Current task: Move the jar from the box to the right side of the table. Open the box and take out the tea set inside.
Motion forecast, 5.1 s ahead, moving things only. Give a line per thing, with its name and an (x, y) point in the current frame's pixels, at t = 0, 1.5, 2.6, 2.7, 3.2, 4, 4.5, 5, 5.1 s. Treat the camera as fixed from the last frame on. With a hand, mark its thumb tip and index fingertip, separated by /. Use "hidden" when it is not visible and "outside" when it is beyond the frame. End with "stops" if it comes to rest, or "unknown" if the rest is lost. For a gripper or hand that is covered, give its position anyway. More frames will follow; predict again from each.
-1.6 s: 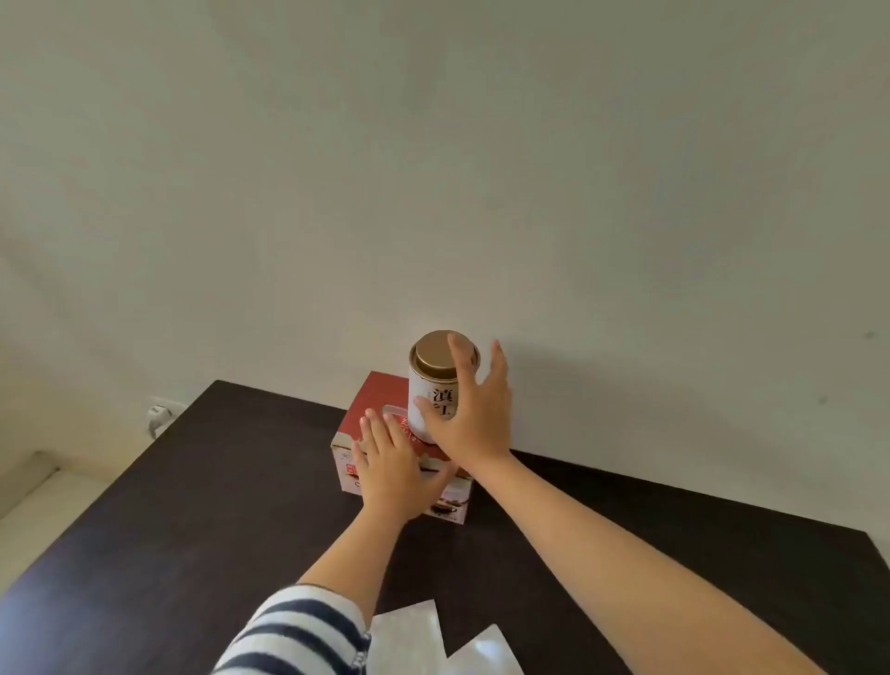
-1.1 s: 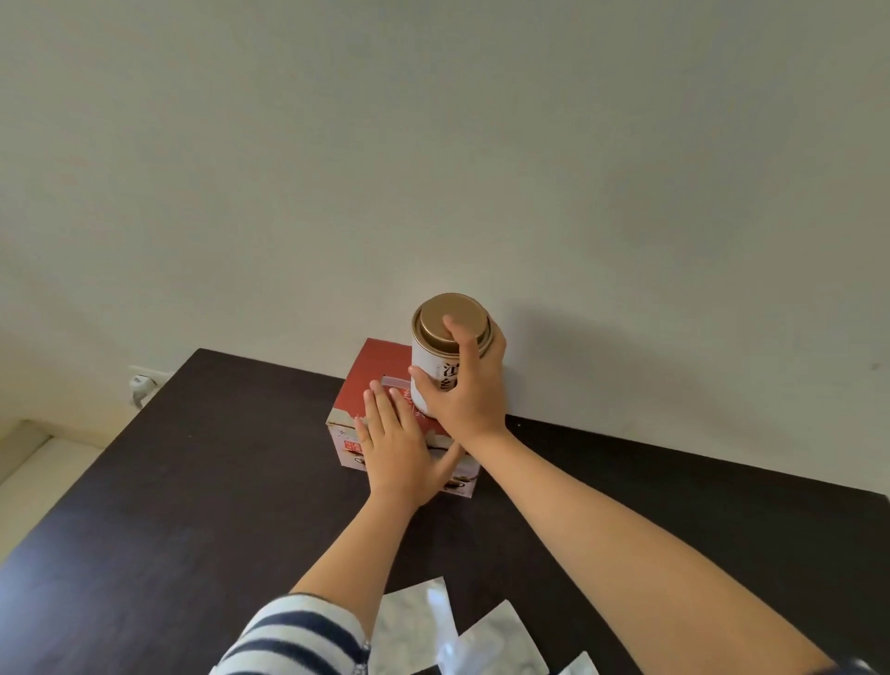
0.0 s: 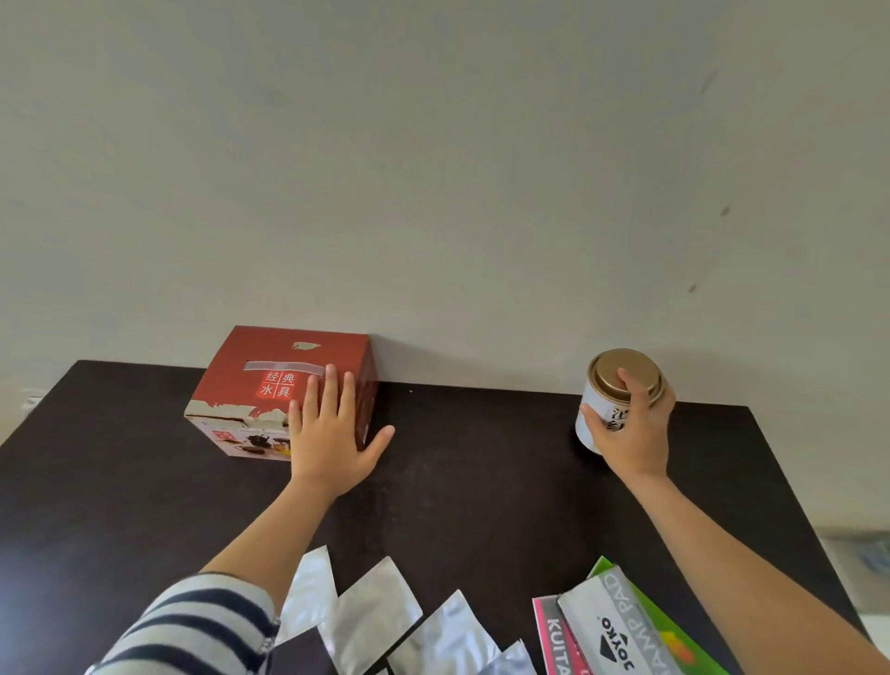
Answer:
white tea jar with gold lid: (616, 401) (647, 398) stops
red cardboard tea set box: (281, 392) (281, 392) (318, 395) (319, 395) (321, 395) (319, 396) (316, 396) (312, 400) (304, 407)
left hand: (390, 424)/(348, 374) (375, 422)/(335, 366) (241, 432)/(223, 373) (239, 430)/(219, 371) (240, 429)/(218, 372) (234, 411)/(217, 372) (246, 425)/(216, 372) (240, 437)/(208, 388) (227, 449)/(197, 396)
right hand: (584, 412)/(623, 368) (631, 417)/(676, 371) (272, 420)/(287, 408) (272, 418)/(285, 407) (279, 436)/(297, 436) (262, 441)/(287, 423) (270, 454)/(287, 427) (284, 443)/(331, 403) (272, 460)/(321, 410)

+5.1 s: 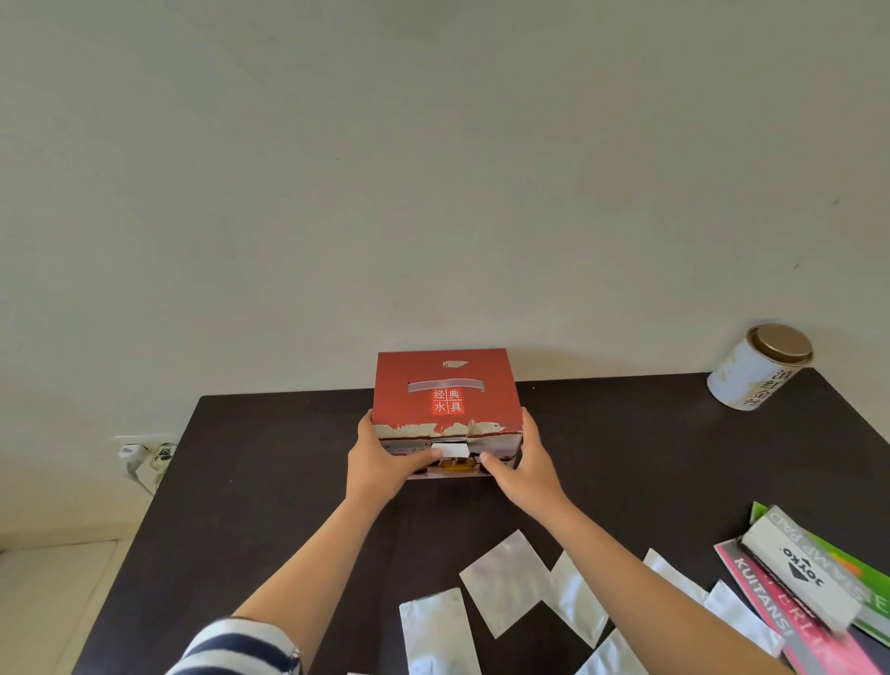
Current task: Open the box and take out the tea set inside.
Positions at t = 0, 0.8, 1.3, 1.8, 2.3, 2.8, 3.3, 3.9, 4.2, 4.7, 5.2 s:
red cardboard tea set box: (446, 413) (409, 479) (408, 447) (406, 446) (402, 457) (408, 459) (406, 457) (405, 459) (409, 458) stops
stack of round wooden coasters: hidden hidden hidden hidden (445, 434) (445, 434) (445, 434) (445, 434) (439, 432) (452, 411) (605, 435)
left hand: (441, 448)/(383, 407) (394, 462)/(345, 404) (366, 404)/(348, 369) (351, 412)/(350, 373) (352, 410)/(348, 371) (376, 410)/(350, 372) (363, 408)/(344, 372) (352, 434)/(333, 415) (381, 432)/(318, 420) stops
right hand: (479, 454)/(507, 405) (453, 446)/(486, 390) (428, 416)/(455, 364) (384, 488)/(375, 476) (521, 419)/(525, 399) (473, 447)/(489, 420) (475, 444)/(489, 417) (446, 449)/(466, 407) (417, 461)/(453, 386) (428, 440)/(469, 382) (579, 451)/(624, 428)

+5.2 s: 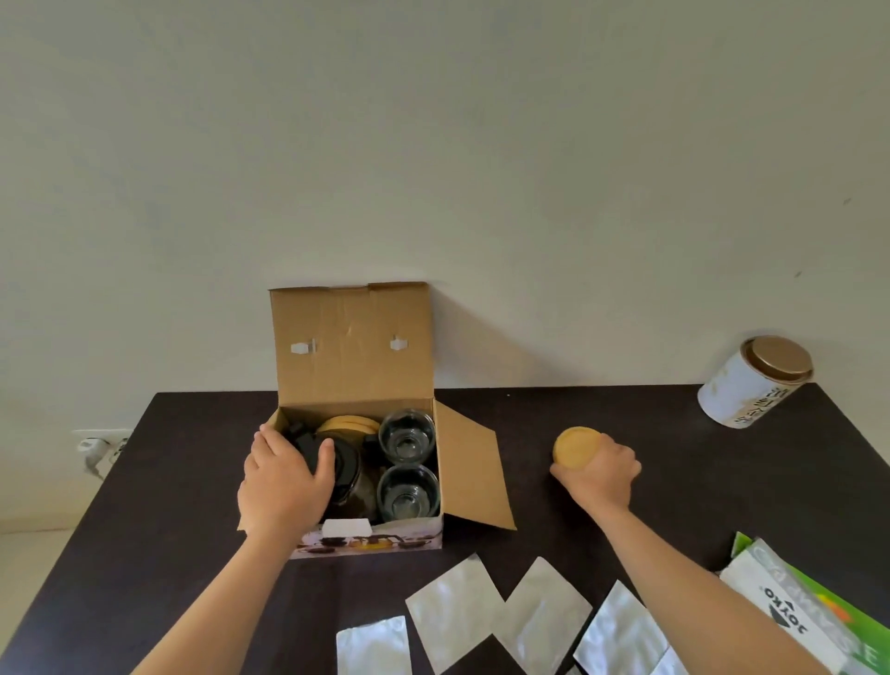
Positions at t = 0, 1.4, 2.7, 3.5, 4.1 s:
stack of round wooden coasters: (578, 450) (578, 406) stops
glass cup with black handle: (407, 437) (392, 438) (671, 413) (674, 389) (684, 392)
right hand: (549, 467)/(600, 443) (375, 453)/(409, 412) (667, 426)/(663, 385) (676, 407)/(683, 371) (493, 453)/(497, 408)

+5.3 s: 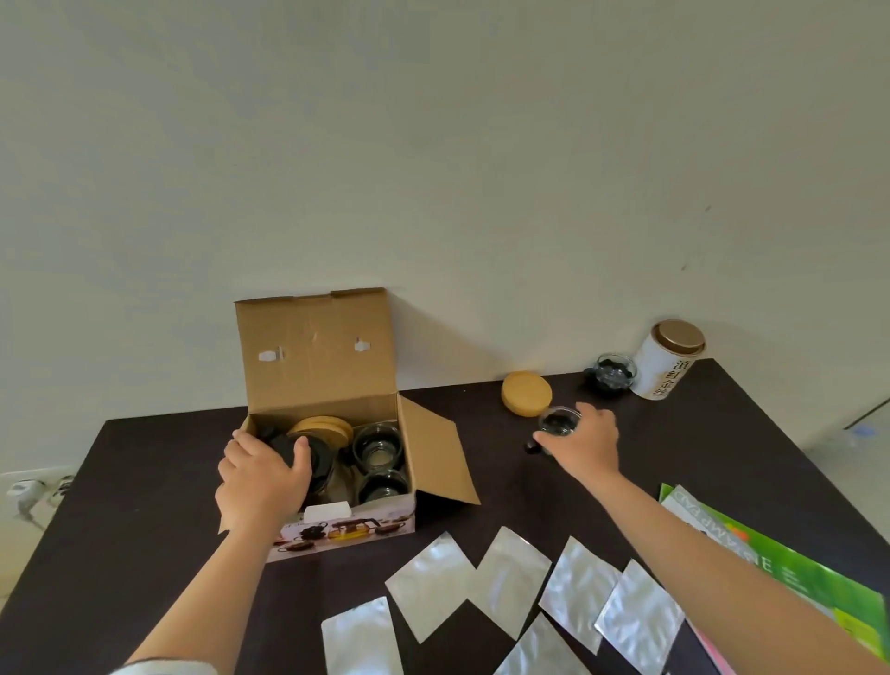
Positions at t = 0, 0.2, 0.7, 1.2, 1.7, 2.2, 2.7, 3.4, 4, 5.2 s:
glass cup with black handle: (558, 426) (611, 432) (627, 409) (626, 399) (632, 406) stops
glass cup with black handle: (381, 488) (381, 488) (381, 488) (381, 488) (381, 488) (368, 483) (355, 477) (619, 448) (647, 438) (655, 446)
left hand: (302, 441)/(236, 432) (303, 441)/(236, 433) (303, 441)/(240, 436) (301, 441)/(242, 436) (303, 438)/(239, 432) (302, 439)/(238, 432) (302, 438)/(238, 432) (303, 446)/(266, 445) (339, 443)/(265, 430) (337, 445)/(264, 433)
right hand: (533, 434)/(572, 409) (591, 436)/(631, 422) (610, 409)/(648, 406) (609, 400)/(645, 393) (395, 433)/(393, 414) (369, 487)/(374, 474) (334, 493)/(363, 438) (604, 455)/(633, 437) (632, 442)/(672, 426) (365, 455)/(378, 432)

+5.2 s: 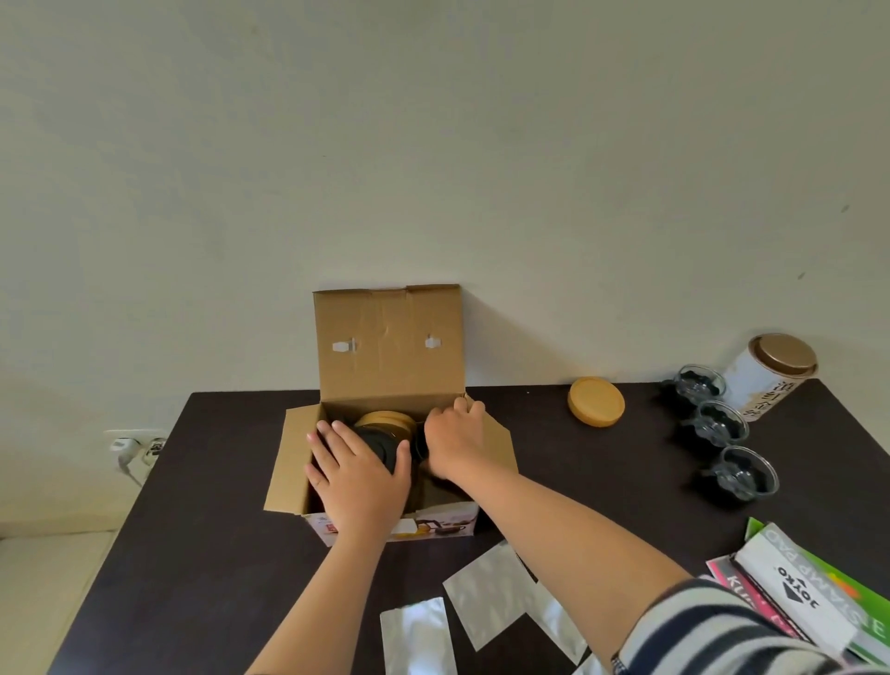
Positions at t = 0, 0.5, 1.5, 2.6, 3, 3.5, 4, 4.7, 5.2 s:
stack of round wooden coasters: (385, 425) (385, 425) (385, 425) (385, 425) (385, 425) (380, 426) (374, 421) (369, 421) (414, 386)
glass cup with black handle: (427, 443) (443, 409) (797, 442) (786, 449) stops
left hand: (402, 441)/(333, 422) (400, 441)/(331, 421) (405, 443)/(334, 424) (405, 443)/(336, 423) (398, 446)/(343, 412) (390, 456)/(339, 413) stops
right hand: (427, 452)/(441, 430) (427, 434)/(458, 394) (794, 464)/(814, 430) (655, 450)/(658, 420) (440, 421)/(444, 413) (372, 413)/(417, 422) (365, 417)/(398, 428) (363, 408)/(404, 424) (417, 370)/(440, 378)

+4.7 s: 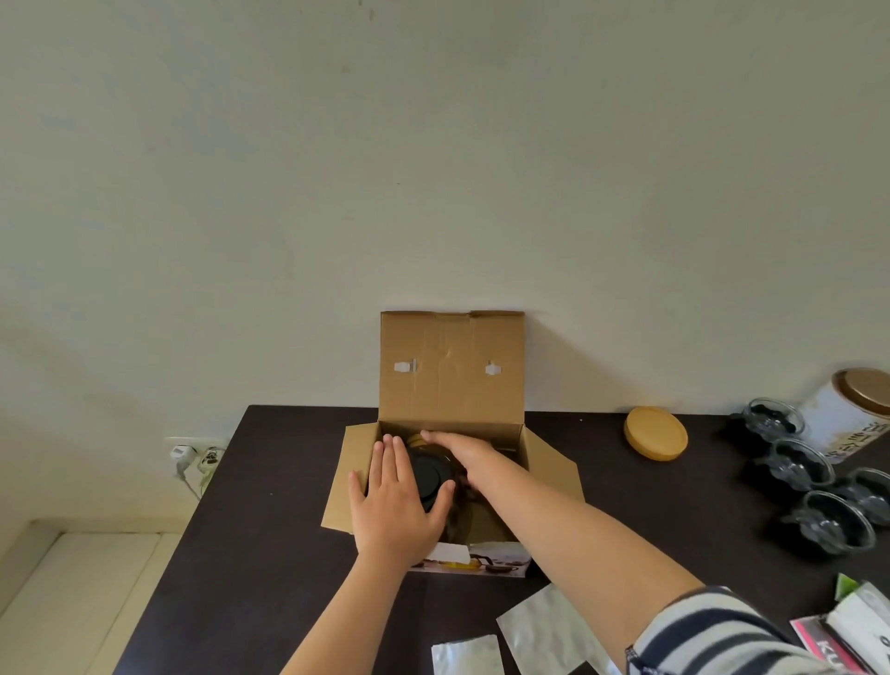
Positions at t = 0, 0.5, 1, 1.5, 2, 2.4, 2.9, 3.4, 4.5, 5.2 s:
stack of round wooden coasters: (424, 443) (481, 412) (653, 500) (645, 493) (650, 488) (698, 488) (715, 488) (717, 516) stops
glass teapot with black lid: (430, 480) (430, 480) (430, 480) (430, 480) (430, 480) (430, 480) (430, 480) (430, 480) (542, 402) (601, 453)
left hand: (447, 476)/(395, 431) (447, 477)/(395, 432) (449, 477)/(397, 433) (449, 477)/(396, 433) (449, 476)/(397, 432) (449, 476)/(397, 433) (448, 476)/(397, 433) (458, 509)/(384, 435) (442, 552)/(358, 454) (444, 550)/(362, 455)
right hand: (419, 429)/(456, 447) (484, 395)/(499, 402) (628, 491)/(676, 500) (612, 515)/(669, 499) (619, 510)/(668, 487) (661, 501)/(712, 500) (650, 496)/(701, 479) (458, 472)/(462, 434) (557, 432)/(558, 348) (601, 464)/(606, 405)

